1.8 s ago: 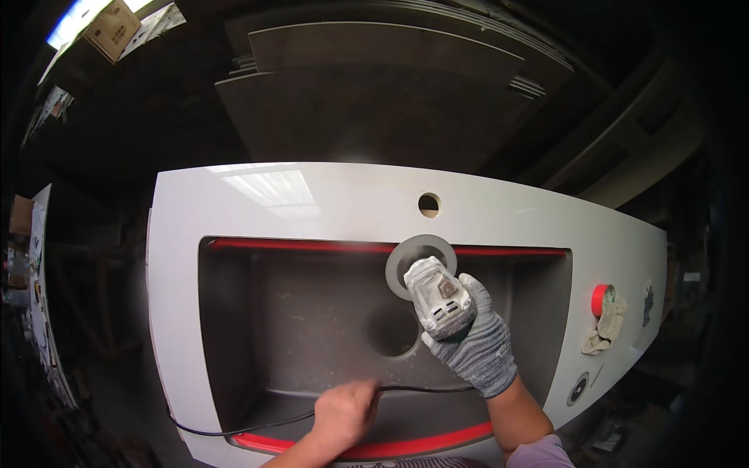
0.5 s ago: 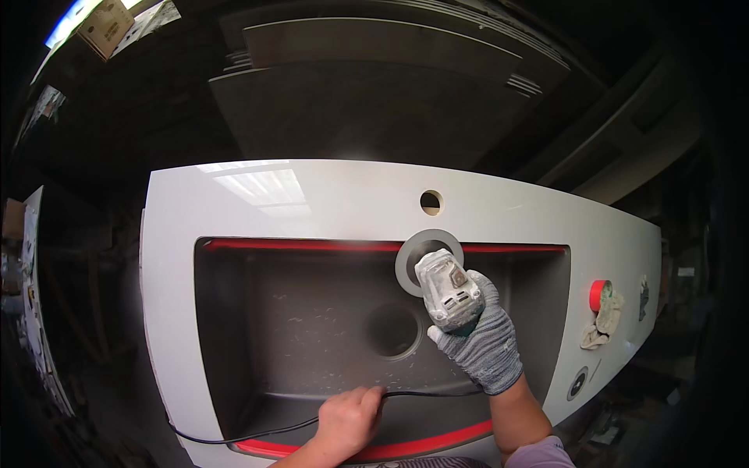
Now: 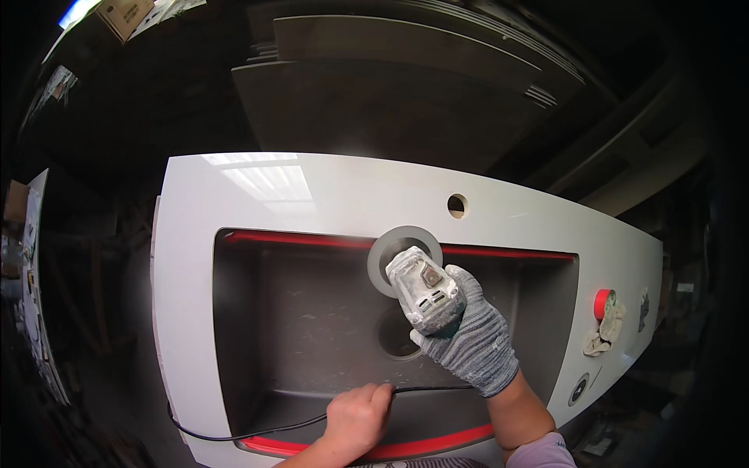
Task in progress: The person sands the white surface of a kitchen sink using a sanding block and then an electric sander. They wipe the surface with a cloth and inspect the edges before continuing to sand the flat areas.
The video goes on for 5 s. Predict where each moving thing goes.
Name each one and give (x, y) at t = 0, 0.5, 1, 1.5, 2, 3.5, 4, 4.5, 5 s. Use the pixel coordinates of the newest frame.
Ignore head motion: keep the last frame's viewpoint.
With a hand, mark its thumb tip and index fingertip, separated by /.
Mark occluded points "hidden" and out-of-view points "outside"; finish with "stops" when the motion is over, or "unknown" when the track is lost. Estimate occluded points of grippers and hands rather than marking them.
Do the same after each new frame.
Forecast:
dusty teal and silver corded electric sander: (426, 292) (412, 291) (423, 292) (448, 294) (468, 296) (478, 294) (502, 298) (524, 298) (481, 295)
right hand: (413, 338)/(451, 268) (399, 336)/(438, 268) (407, 336)/(446, 270) (427, 336)/(472, 276) (444, 335)/(489, 284) (454, 327)/(498, 283) (475, 323)/(518, 287) (498, 316)/(536, 291) (458, 331)/(503, 287)

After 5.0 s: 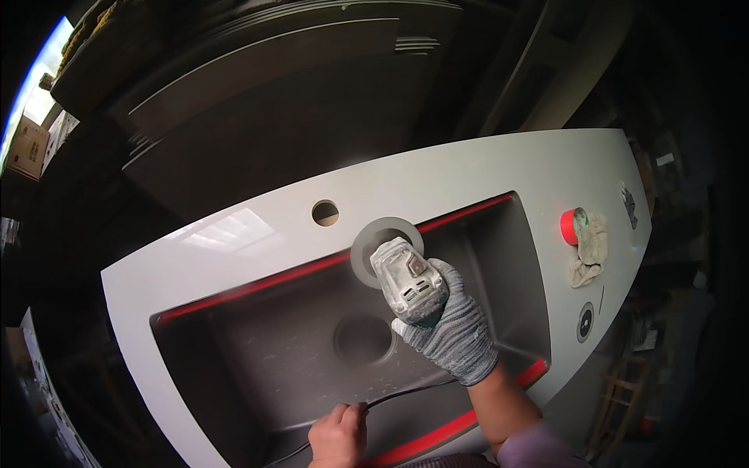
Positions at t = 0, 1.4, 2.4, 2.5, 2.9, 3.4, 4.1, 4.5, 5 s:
dusty teal and silver corded electric sander: (410, 284) (453, 266) (461, 272) (466, 265) (484, 246) (487, 240) (486, 244) (479, 250) (453, 263)
left hand: (363, 414)/(363, 407) (362, 411)/(364, 406) (479, 363)/(456, 305) (490, 353)/(461, 300) (509, 339)/(487, 293) (516, 331)/(491, 287) (513, 335)/(487, 289) (510, 341)/(486, 300) (488, 350)/(463, 311)
right hand: (398, 329)/(435, 266) (430, 301)/(471, 252) (442, 307)/(481, 263) (448, 300)/(488, 258) (471, 280)/(501, 244) (476, 270)/(500, 239) (476, 273)/(499, 242) (469, 281)/(492, 248) (445, 299)/(471, 262)

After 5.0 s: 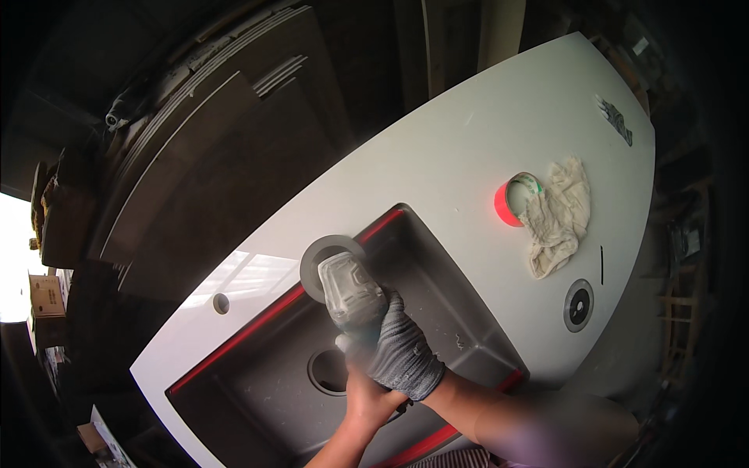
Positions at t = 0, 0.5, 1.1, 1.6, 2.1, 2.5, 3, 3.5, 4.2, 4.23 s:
dusty teal and silver corded electric sander: (353, 298) (388, 265) (386, 264) (375, 276) (354, 297) (358, 309) (384, 273) (380, 270) (342, 303) (341, 303)
left hand: (420, 375)/(386, 339) (435, 358)/(392, 301) (432, 359)/(388, 302) (415, 368)/(371, 319) (400, 385)/(361, 338) (398, 401)/(356, 355) (413, 367)/(369, 321) (417, 365)/(368, 317) (387, 390)/(345, 340) (384, 391)/(344, 341)
right hand: (342, 340)/(378, 290) (361, 306)/(412, 258) (357, 303)/(409, 258) (342, 318)/(399, 272) (327, 337)/(377, 294) (331, 358)/(379, 300) (348, 314)/(404, 270) (349, 309)/(402, 264) (312, 342)/(372, 295) (310, 344)/(370, 297)

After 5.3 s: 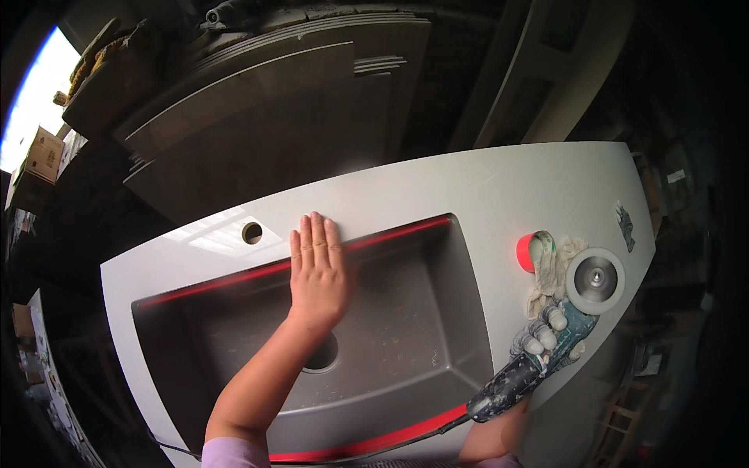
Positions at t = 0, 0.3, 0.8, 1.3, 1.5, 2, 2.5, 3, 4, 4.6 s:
dusty teal and silver corded electric sander: (557, 336) (541, 327) (540, 321) (542, 325) (538, 314) (523, 280) (508, 264) (506, 261) (507, 270) (511, 299)
left hand: (351, 266)/(325, 222) (426, 262)/(431, 223) (428, 254)/(438, 212) (484, 425)/(473, 386) (493, 419)/(478, 375) (538, 364)/(515, 324) (537, 344)/(520, 300) (538, 338)/(523, 299) (543, 351)/(529, 312) (547, 375)/(536, 337)
right hand: (580, 342)/(560, 308) (555, 328)/(530, 304) (547, 332)/(520, 311) (552, 337)/(525, 316) (544, 319)/(527, 295) (507, 313)/(533, 255) (493, 297)/(525, 230) (490, 293)/(522, 228) (493, 304)/(524, 239) (497, 332)/(528, 265)

